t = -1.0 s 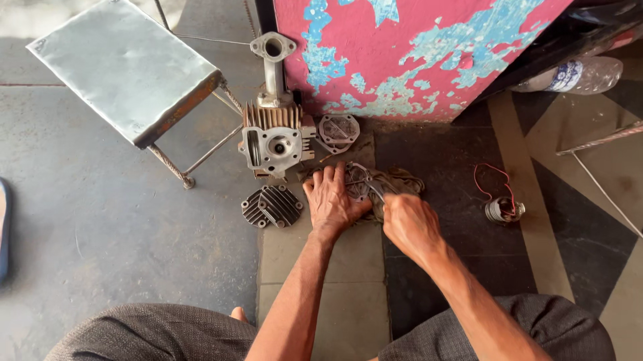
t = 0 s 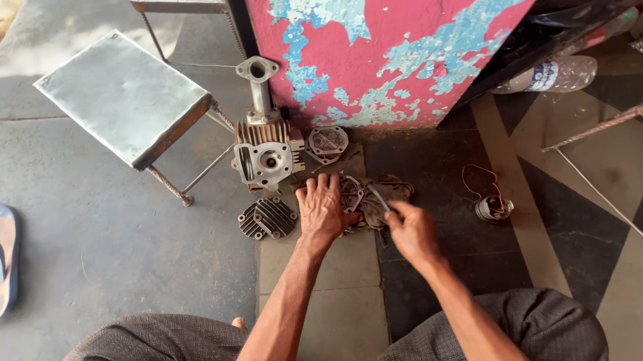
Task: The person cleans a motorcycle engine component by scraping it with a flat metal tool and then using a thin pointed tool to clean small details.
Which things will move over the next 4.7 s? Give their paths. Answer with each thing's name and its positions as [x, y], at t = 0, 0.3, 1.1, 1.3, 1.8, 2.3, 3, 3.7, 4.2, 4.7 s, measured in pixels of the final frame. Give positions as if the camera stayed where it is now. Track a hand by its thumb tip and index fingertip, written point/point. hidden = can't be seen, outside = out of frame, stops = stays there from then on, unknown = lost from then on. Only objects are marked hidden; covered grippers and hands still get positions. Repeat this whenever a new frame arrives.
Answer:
flat metal scraper tool: [380, 199] [386, 209] [387, 215] [385, 214] [383, 203] [385, 214] [382, 214] [379, 214] [378, 211] [379, 205]
round aluminium engine cover: [348, 194] [344, 194] [358, 197] [358, 196] [358, 196] [357, 197] [362, 197] [354, 198] stops
left hand: [355, 218]/[334, 176] [352, 216]/[334, 177] [372, 214]/[347, 176] [373, 214]/[348, 177] [369, 212]/[348, 176] stops
right hand: [387, 214]/[387, 203] [390, 221]/[392, 207] [396, 227]/[397, 215] [393, 226]/[394, 215] [390, 217]/[391, 209] [391, 224]/[391, 214] [382, 212]/[380, 205] [385, 224]/[386, 214] [387, 223]/[387, 215] [384, 217]/[386, 210]

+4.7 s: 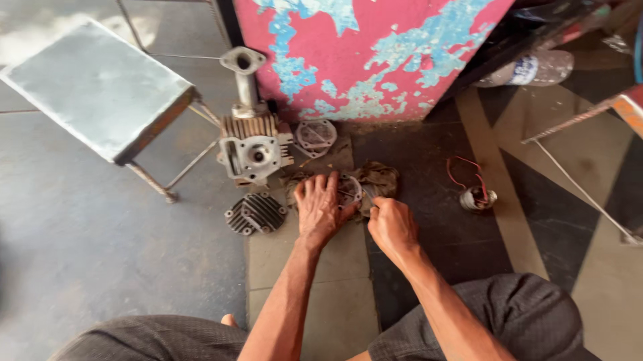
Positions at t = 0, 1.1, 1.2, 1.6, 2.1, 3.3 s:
flat metal scraper tool: [369, 198] [366, 204] [367, 203] [365, 191] [383, 200] [368, 203]
right hand: [374, 209]/[376, 202] [372, 212]/[373, 204] [374, 214]/[375, 206] [371, 205]/[372, 198] [391, 214]/[392, 204] [376, 215]/[378, 206]

